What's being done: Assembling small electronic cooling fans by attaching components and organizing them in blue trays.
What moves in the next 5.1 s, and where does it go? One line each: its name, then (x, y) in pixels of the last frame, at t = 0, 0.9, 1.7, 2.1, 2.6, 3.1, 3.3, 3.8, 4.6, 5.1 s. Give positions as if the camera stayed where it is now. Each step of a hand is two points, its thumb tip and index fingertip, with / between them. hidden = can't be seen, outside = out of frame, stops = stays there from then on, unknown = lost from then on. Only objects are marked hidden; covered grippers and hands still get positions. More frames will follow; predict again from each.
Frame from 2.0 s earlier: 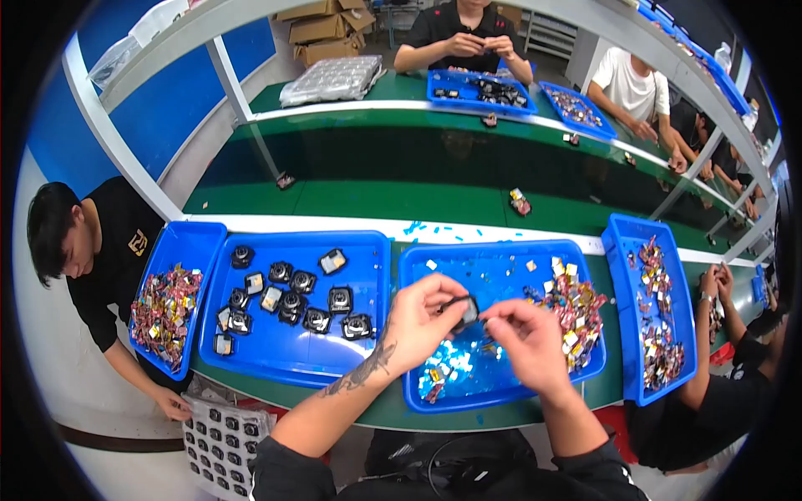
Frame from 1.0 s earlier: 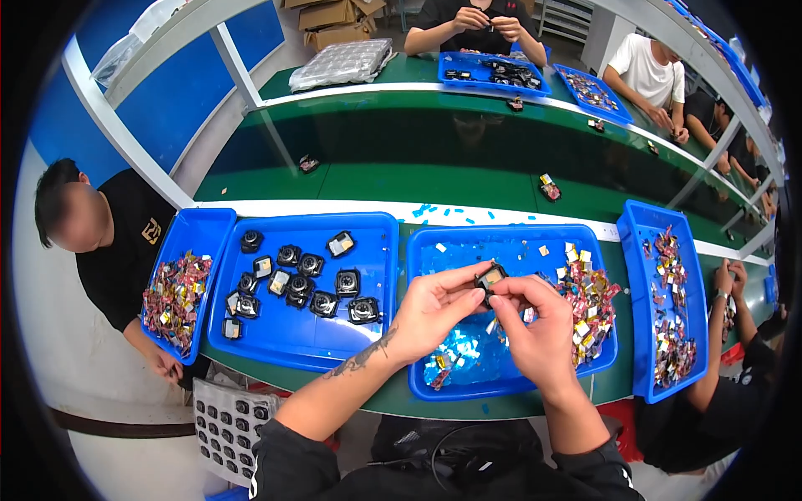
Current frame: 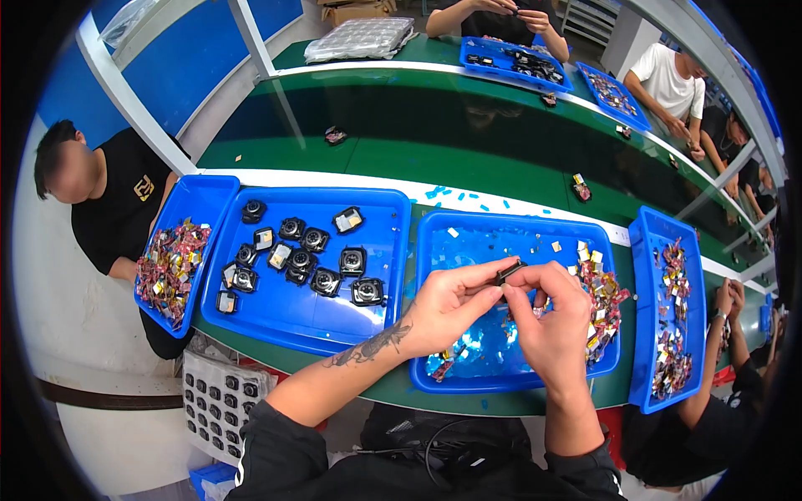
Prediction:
black square fan housing: (508, 272) (509, 273) (510, 292) (511, 287) (512, 287) (493, 283) (528, 188) (594, 199) stops
red circuit board with battery: (536, 304) (513, 310) (525, 314) (520, 308) (518, 301) (501, 294) (534, 201) (603, 205) stops
left hand: (495, 296)/(511, 262) (491, 304)/(514, 286) (502, 317)/(504, 312) (504, 314)/(510, 294) (505, 311)/(516, 277) (492, 297)/(487, 251) (459, 318)/(475, 299) (483, 330)/(479, 324) (502, 320)/(494, 302) (502, 318)/(495, 312)
right hand: (510, 289)/(516, 286) (513, 315)/(522, 306) (534, 306)/(533, 307) (518, 308)/(539, 290) (522, 300)/(546, 284) (506, 296)/(520, 266) (540, 188)/(546, 173) (562, 169)/(568, 163) (523, 303)/(519, 305) (514, 298)/(510, 309)

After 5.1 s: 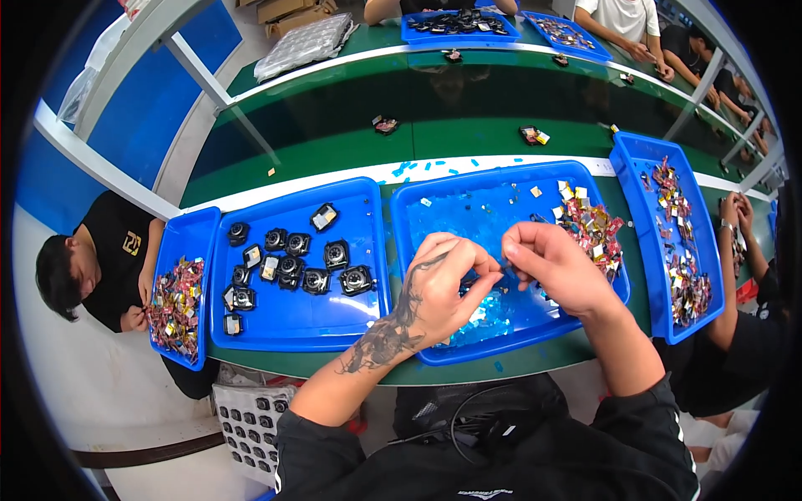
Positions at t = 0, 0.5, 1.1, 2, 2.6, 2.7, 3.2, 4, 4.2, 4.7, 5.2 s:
black square fan housing: (323, 217) (323, 217) (324, 217) (499, 238) (497, 241) (497, 241) (487, 228) (485, 257) (485, 243) (482, 243) (489, 234)
red circuit board with battery: (511, 276) (504, 281) (501, 285) (517, 271) (514, 280) (509, 282) (504, 261) (507, 273) (506, 264) (502, 268) (509, 252)
left hand: (491, 276)/(479, 271) (503, 270)/(485, 260) (330, 217)/(317, 192) (492, 264)/(499, 230) (494, 268)/(503, 235) (492, 268)/(501, 235) (473, 253)/(485, 219) (490, 279)/(494, 268) (493, 268)/(499, 242) (486, 272)/(495, 246) (496, 256)/(501, 224)
right hand: (498, 253)/(498, 266) (506, 256)/(504, 245) (506, 270)/(501, 259) (509, 257)/(513, 249) (507, 256)/(511, 250) (505, 257)/(515, 255) (511, 267)/(520, 248) (509, 265)/(512, 254) (507, 261)/(517, 237) (498, 262)/(514, 243) (510, 250)/(515, 216)

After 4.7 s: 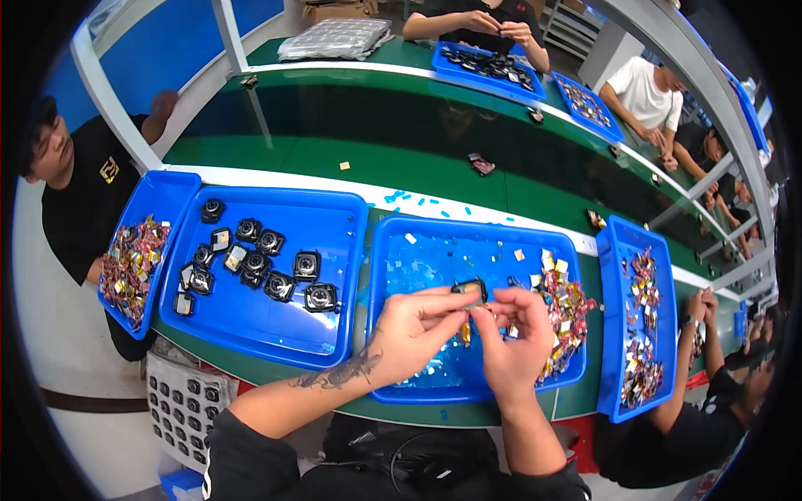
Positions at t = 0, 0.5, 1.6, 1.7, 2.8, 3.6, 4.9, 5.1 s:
black square fan housing: (470, 293) (478, 288) (560, 191) stops
black square fan housing: (306, 264) (306, 264) (314, 239) (324, 239) (428, 261) (442, 273) (437, 257) (446, 265)
red circuit board with battery: (474, 316) (483, 303) hidden hidden (494, 179) stops
red circuit board with battery: hidden hidden hidden hidden (577, 294) (500, 293) (504, 314) (496, 298)
left hand: (460, 318)/(475, 294) (476, 306)/(488, 276) (325, 237)/(318, 227) (329, 236)/(327, 228) (449, 257)/(444, 232) (469, 304)/(468, 295) (438, 260)/(448, 238) (441, 269)/(442, 242)
right hand: (474, 311)/(495, 297) (489, 302)/(503, 271) (421, 165)/(426, 155) (394, 183)/(401, 171) (583, 304)/(586, 299) (476, 285)/(487, 287) (509, 287)/(513, 279) (472, 275)/(476, 265)

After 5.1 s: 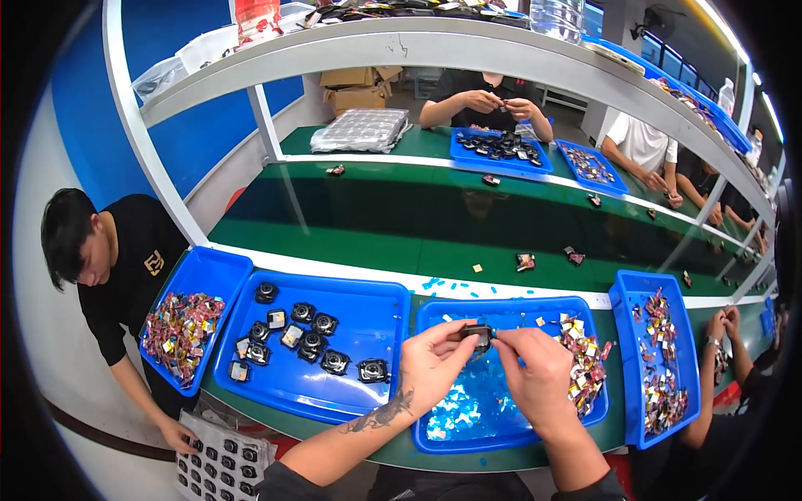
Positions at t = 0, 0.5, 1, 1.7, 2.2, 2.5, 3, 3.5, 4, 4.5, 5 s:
black square fan housing: (477, 338) (470, 335) (493, 331) (508, 343) (484, 317) (494, 344) (488, 337) (481, 341) (481, 334) (468, 336) (467, 344)
red circuit board with battery: (519, 361) (505, 361) (520, 354) (535, 354) (492, 340) (499, 352) (500, 355) (489, 356) (487, 350) (472, 353) (464, 362)
left hand: (473, 342)/(472, 319) (474, 334)/(474, 319) (482, 347)/(484, 325) (484, 361)/(489, 334) (472, 336)/(466, 312) (472, 349)/(492, 327) (482, 356)/(492, 343) (483, 363)/(496, 338) (484, 353)/(493, 324) (485, 350)/(491, 322) (475, 358)/(482, 337)
right hand: (499, 344)/(501, 336) (493, 350)/(490, 338) (502, 344)/(505, 337) (502, 348)/(525, 341) (497, 351)/(503, 335) (503, 352)/(505, 347) (504, 347)/(508, 348) (503, 345)/(511, 334) (503, 336)/(513, 327) (501, 337)/(514, 331) (481, 351)/(490, 327)

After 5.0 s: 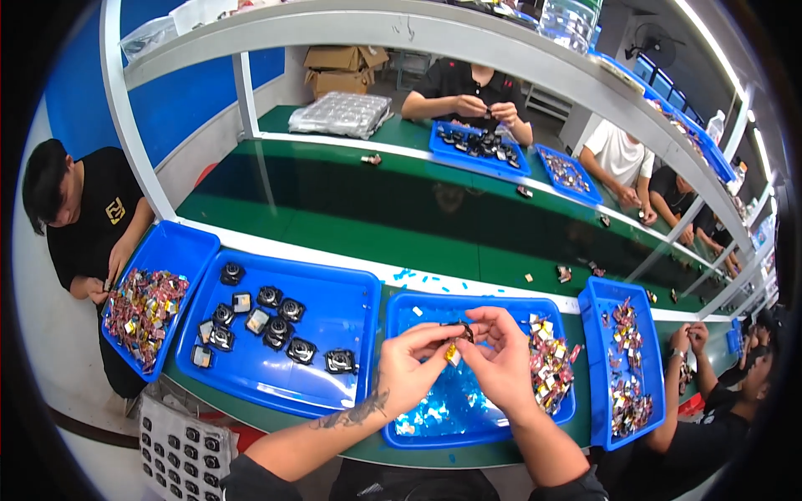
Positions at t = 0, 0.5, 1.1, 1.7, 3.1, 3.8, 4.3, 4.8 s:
black square fan housing: (457, 333) (480, 245) (521, 263) stops
black square fan housing: (340, 361) (345, 352) (441, 316) (451, 333) (462, 341) (478, 342) (479, 344) (485, 352)
red circuit board with battery: (454, 351) (472, 240) (519, 258) stops
red circuit board with battery: hidden hidden (503, 355) (481, 358) (471, 369) (478, 377) (481, 378) (497, 374)
left hand: (452, 349)/(459, 328) (333, 368)/(339, 334) (431, 302)/(447, 292) (469, 369)/(468, 359) (462, 350)/(469, 331) (471, 361)/(477, 332) stops
right hand: (458, 342)/(467, 318) (476, 244)/(486, 234) (508, 335)/(510, 332) (484, 351)/(482, 353) (477, 344)/(475, 335) (480, 355)/(484, 347) (480, 358)/(482, 355) (491, 358)/(507, 357)

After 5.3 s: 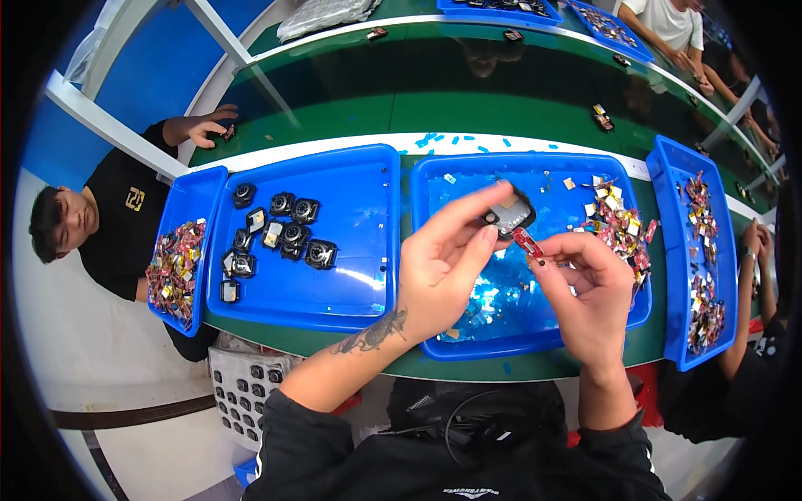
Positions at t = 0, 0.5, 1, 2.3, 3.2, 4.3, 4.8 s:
black square fan housing: (509, 213) (505, 233) (513, 242) (518, 244) hidden (556, 112) (556, 112)
black square fan housing: (321, 254) (321, 254) (321, 254) (321, 254) (321, 254) (491, 209) (475, 212)
red circuit board with battery: (528, 245) (536, 254) (538, 265) (523, 269) hidden (554, 102) (554, 102)
left hand: (493, 232)/(498, 183) (508, 255)/(527, 233) (517, 267)/(525, 251) (517, 271)/(523, 222) unknown
right hand: (534, 265)/(540, 243) (547, 264)/(553, 252) (554, 267)/(562, 253) (528, 258)/(538, 217) (472, 99)/(466, 85) (599, 186)/(600, 182) (573, 212)/(572, 198)

